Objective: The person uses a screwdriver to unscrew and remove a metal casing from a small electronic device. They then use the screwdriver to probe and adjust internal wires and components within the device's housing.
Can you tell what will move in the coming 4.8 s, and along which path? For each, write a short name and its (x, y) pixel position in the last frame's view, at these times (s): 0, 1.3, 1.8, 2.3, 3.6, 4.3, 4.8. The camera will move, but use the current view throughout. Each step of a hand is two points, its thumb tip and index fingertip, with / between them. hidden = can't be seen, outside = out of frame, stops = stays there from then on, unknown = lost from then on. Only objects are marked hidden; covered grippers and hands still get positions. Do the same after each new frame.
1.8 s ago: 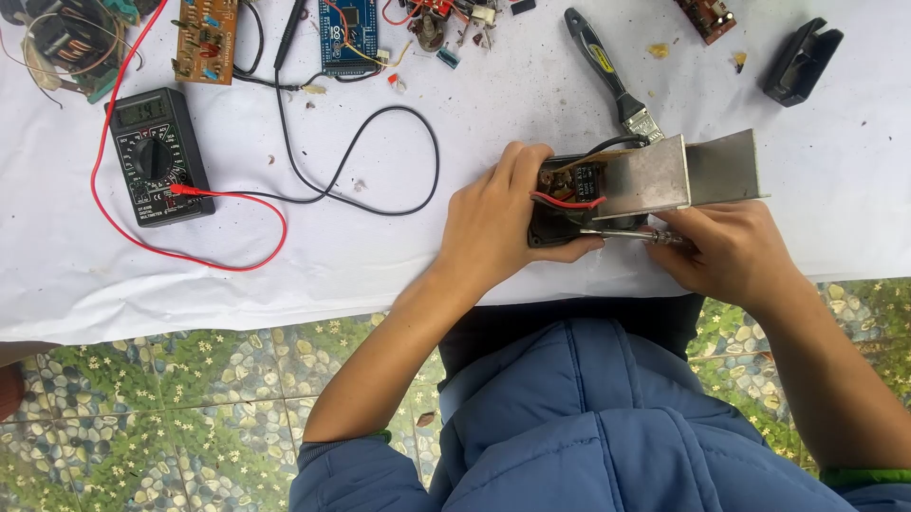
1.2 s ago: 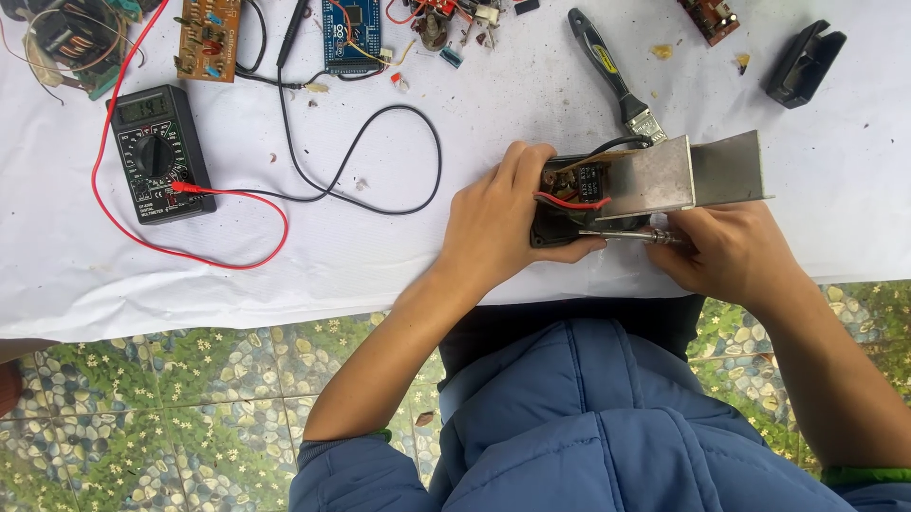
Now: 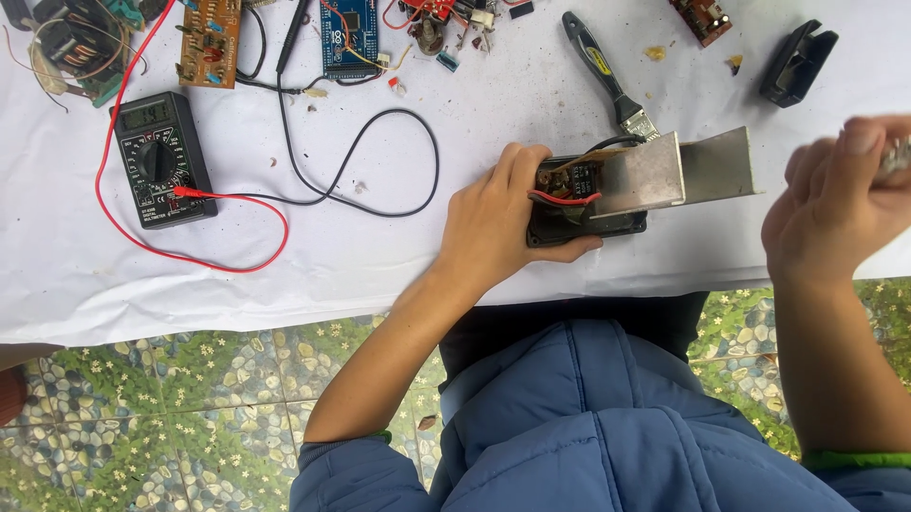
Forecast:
clear-handled tester screwdriver: (894, 159) hidden hidden hidden (681, 231) (687, 236) (682, 238)

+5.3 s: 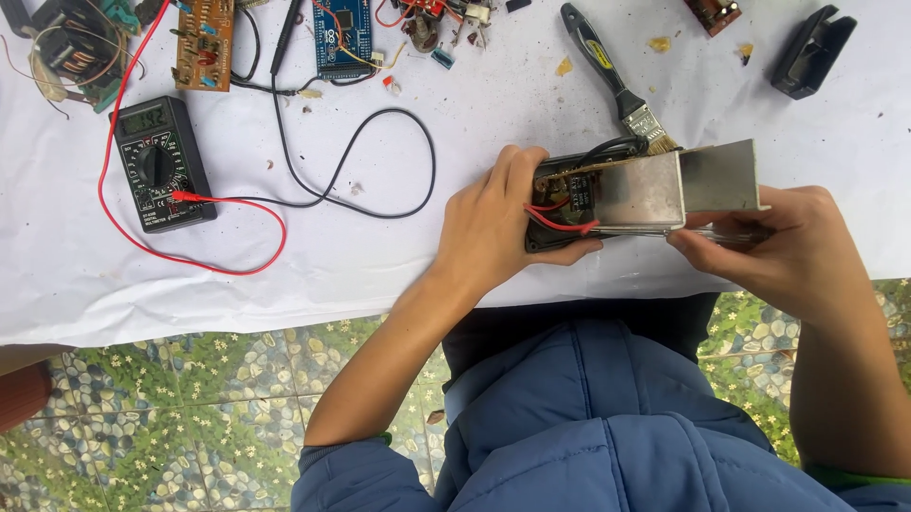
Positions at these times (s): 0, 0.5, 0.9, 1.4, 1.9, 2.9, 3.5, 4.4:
clear-handled tester screwdriver: (695, 235) (684, 248) (677, 263) (683, 256) (684, 252) (682, 258) (685, 264) (696, 256)
right hand: (680, 246)/(693, 236) (671, 259)/(691, 251) (665, 270)/(688, 270) (673, 261)/(688, 255) (675, 260)/(691, 257) (668, 275)/(686, 264) (674, 287)/(683, 264) (701, 270)/(704, 262)

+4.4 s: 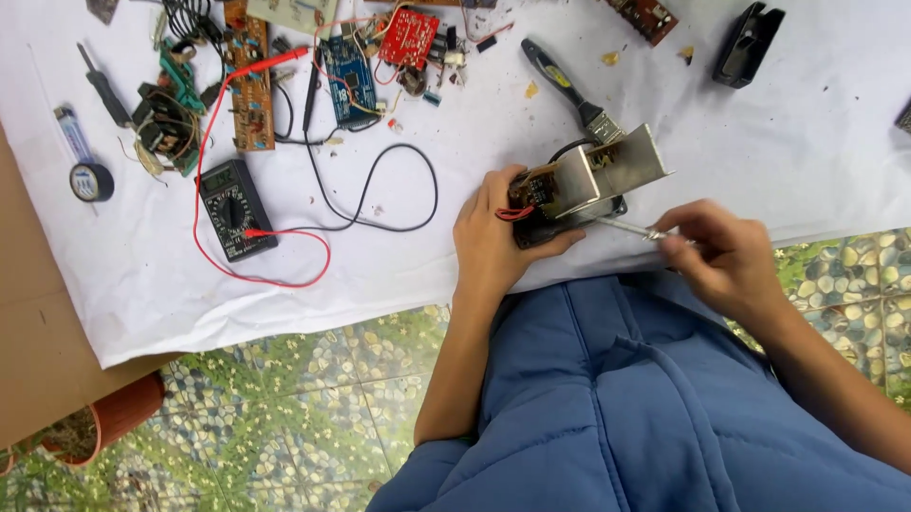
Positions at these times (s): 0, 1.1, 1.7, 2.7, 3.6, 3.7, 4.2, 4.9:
clear-handled tester screwdriver: (655, 235) (664, 200) (677, 185) (657, 200) (644, 216) (646, 221) (645, 219) (648, 230)
black electronic device with metal plates: (575, 186) (579, 196) (579, 193) (582, 198) (586, 200) stops
right hand: (659, 246)/(663, 239) (698, 182)/(687, 187) (716, 167)/(694, 179) (626, 215)/(648, 194) (626, 225)/(638, 199) (625, 228)/(649, 217) (626, 231)/(660, 228) (624, 235)/(660, 236)

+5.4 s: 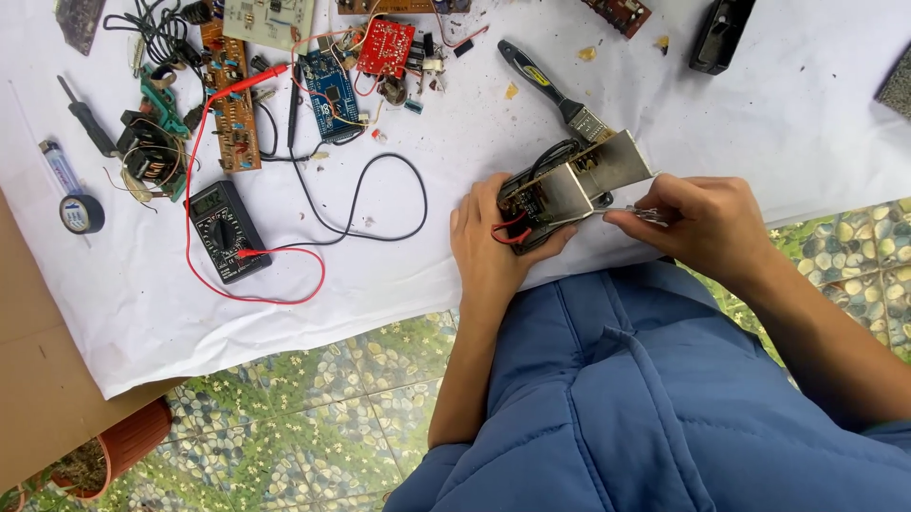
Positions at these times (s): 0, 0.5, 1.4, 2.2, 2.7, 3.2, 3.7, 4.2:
right hand: (611, 225)/(654, 223) (605, 221)/(656, 222) (614, 214)/(637, 207) (612, 212)/(635, 207) (610, 209)/(638, 205) (604, 215)/(650, 213) (602, 223)/(645, 220) (599, 214)/(642, 211)

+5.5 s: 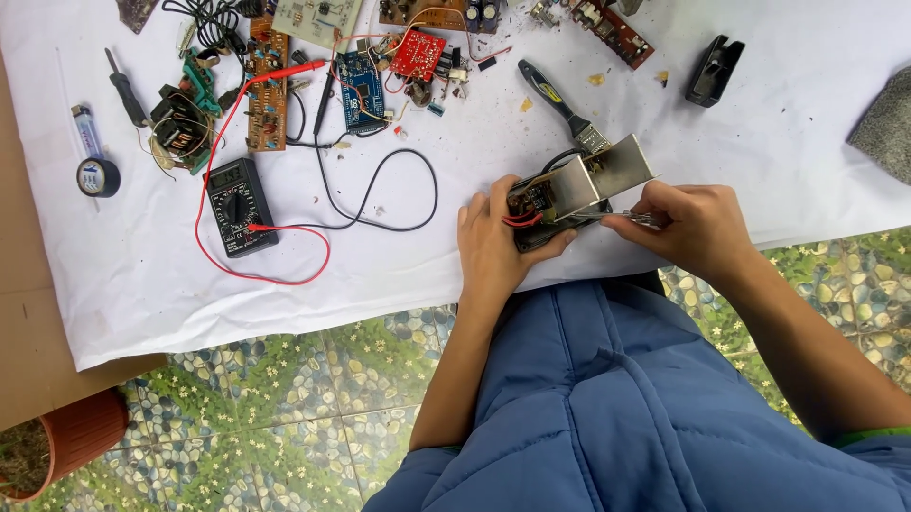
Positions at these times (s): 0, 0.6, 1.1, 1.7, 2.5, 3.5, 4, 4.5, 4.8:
clear-handled tester screwdriver: (626, 216) (625, 229) (623, 220) (627, 220) (649, 201) hidden hidden hidden (670, 210)
right hand: (609, 222)/(655, 224) (604, 233)/(653, 233) (607, 227)/(652, 231) (607, 223)/(647, 230) (612, 213)/(671, 199) (640, 177)/(676, 190) (637, 190)/(659, 191) (648, 202)/(694, 199) (674, 225)/(679, 197)

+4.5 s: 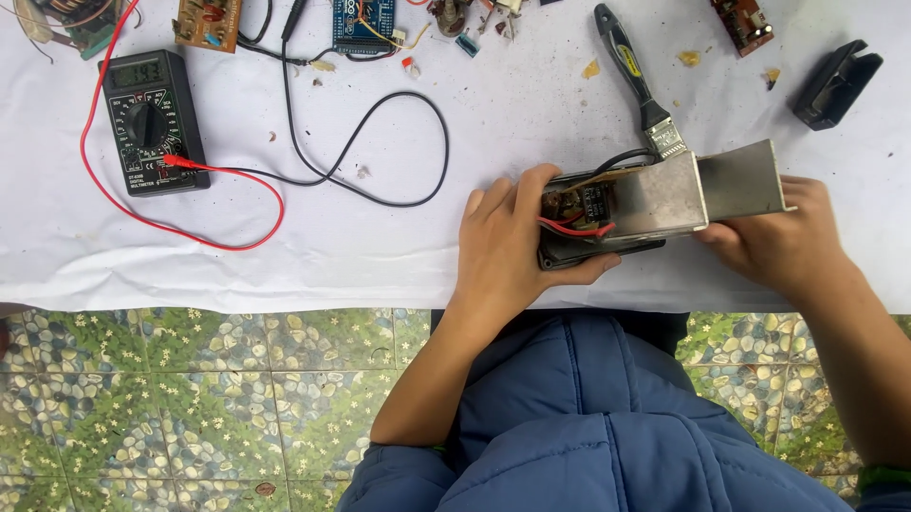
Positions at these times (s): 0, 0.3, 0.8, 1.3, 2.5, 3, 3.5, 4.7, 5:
clear-handled tester screwdriver: hidden (719, 243) (758, 218) (792, 211) (799, 204) (741, 223) (694, 239) (678, 251) hidden
black electronic device with metal plates: (643, 203) (642, 203) (644, 205) (644, 211) (650, 208) (650, 209) (644, 210) (644, 214) (645, 224)
right hand: (699, 229)/(750, 236) (719, 262)/(734, 230) (801, 194)/(768, 211) (759, 196)/(765, 212) (733, 195)/(734, 209) (730, 203)/(732, 213) (732, 219)/(759, 258) (682, 269)/(700, 245) (684, 267)/(688, 244)

